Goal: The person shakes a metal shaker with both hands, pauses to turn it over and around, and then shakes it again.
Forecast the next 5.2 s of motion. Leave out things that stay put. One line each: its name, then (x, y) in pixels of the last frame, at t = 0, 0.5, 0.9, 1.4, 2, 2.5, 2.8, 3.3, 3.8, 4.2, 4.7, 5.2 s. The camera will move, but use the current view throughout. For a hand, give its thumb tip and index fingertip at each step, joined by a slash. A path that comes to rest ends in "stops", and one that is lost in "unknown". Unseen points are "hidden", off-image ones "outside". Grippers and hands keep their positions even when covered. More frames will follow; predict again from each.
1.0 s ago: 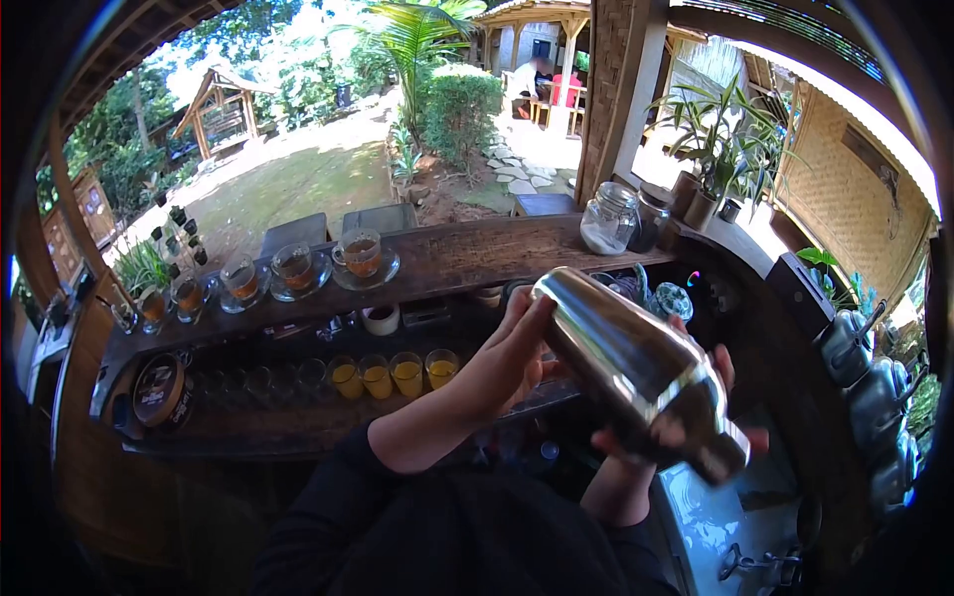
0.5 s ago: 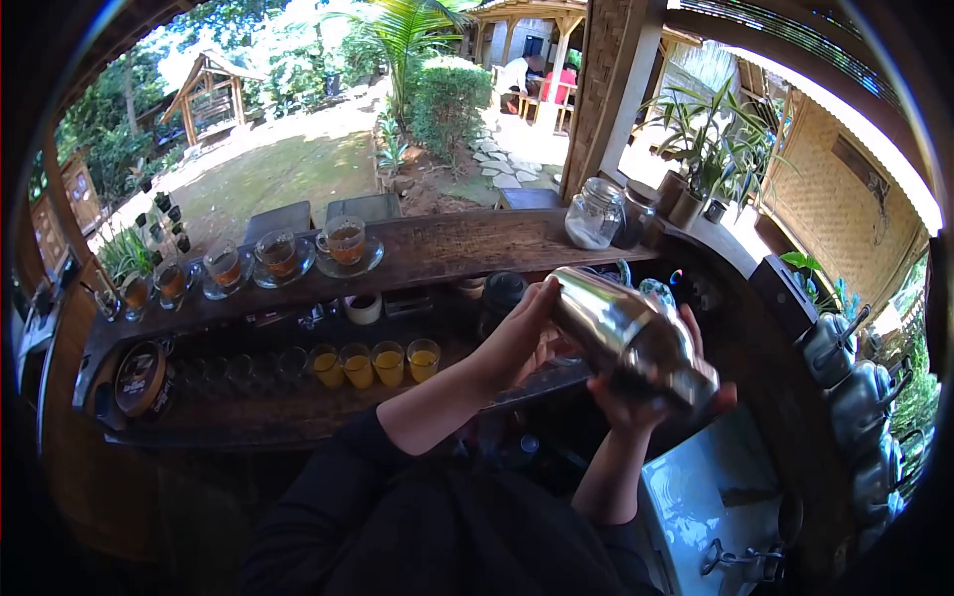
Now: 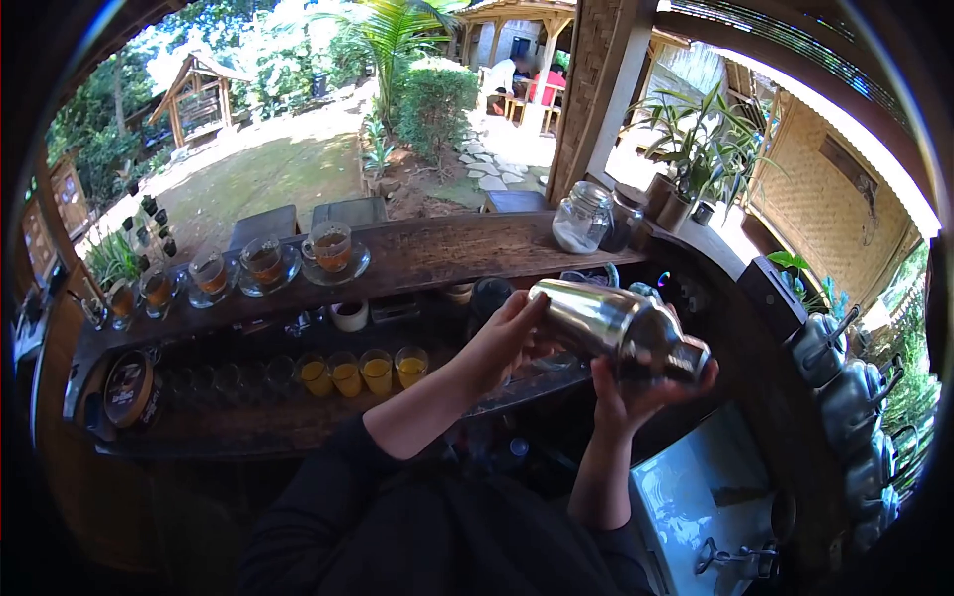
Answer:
stainless steel cocktail shaker: (617, 329) (624, 367) (633, 350) (572, 347) (583, 354) (493, 373) (363, 368) (184, 432) (100, 428) (84, 426) (101, 450) (107, 496)
left hand: (546, 295)/(558, 294) (543, 297)/(558, 276) (545, 297)/(558, 287) (518, 255)/(539, 263) (527, 275)/(561, 294) (464, 256)/(518, 283) (362, 291)/(409, 295) (165, 335)/(206, 333) (93, 367)/(113, 350) (86, 380)/(105, 358) (115, 375)/(129, 363) (85, 398)/(97, 387)
right hand: (589, 380)/(711, 353) (637, 435)/(714, 353) (650, 405)/(702, 329) (562, 401)/(639, 363) (540, 396)/(626, 327) (497, 454)/(503, 357) (389, 444)/(331, 371) (200, 475)/(176, 526) (112, 474)/(70, 463) (98, 472)/(71, 482) unknown

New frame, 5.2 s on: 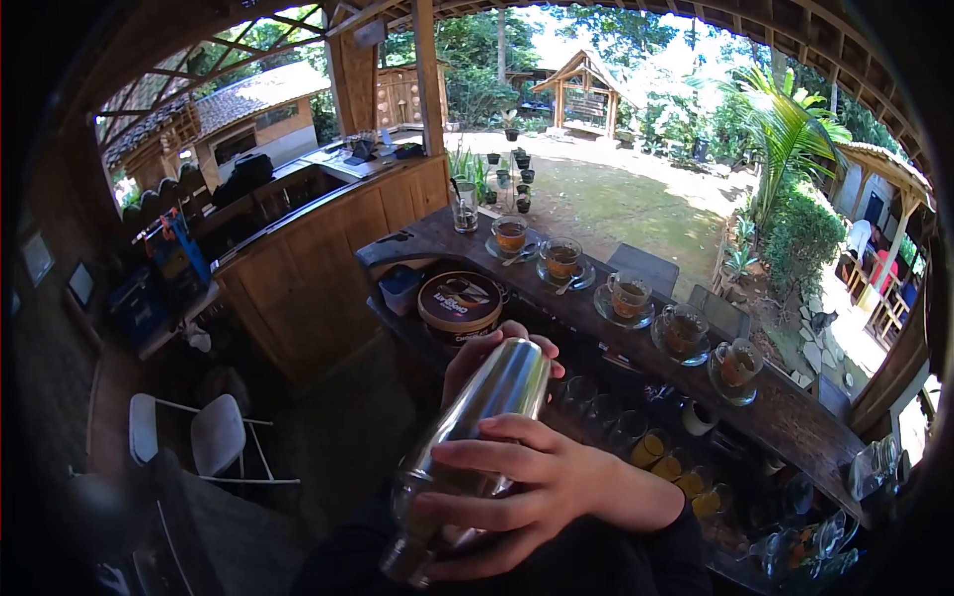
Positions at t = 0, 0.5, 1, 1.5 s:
stainless steel cocktail shaker: (470, 450) (460, 442) (443, 441) (408, 424)
left hand: (495, 326)/(528, 336) (480, 358)/(512, 360) (479, 342)/(504, 355) (432, 374)/(460, 340)
right hand: (464, 507)/(441, 545) (465, 473)/(458, 462) (440, 492)/(414, 466) (411, 466)/(372, 451)

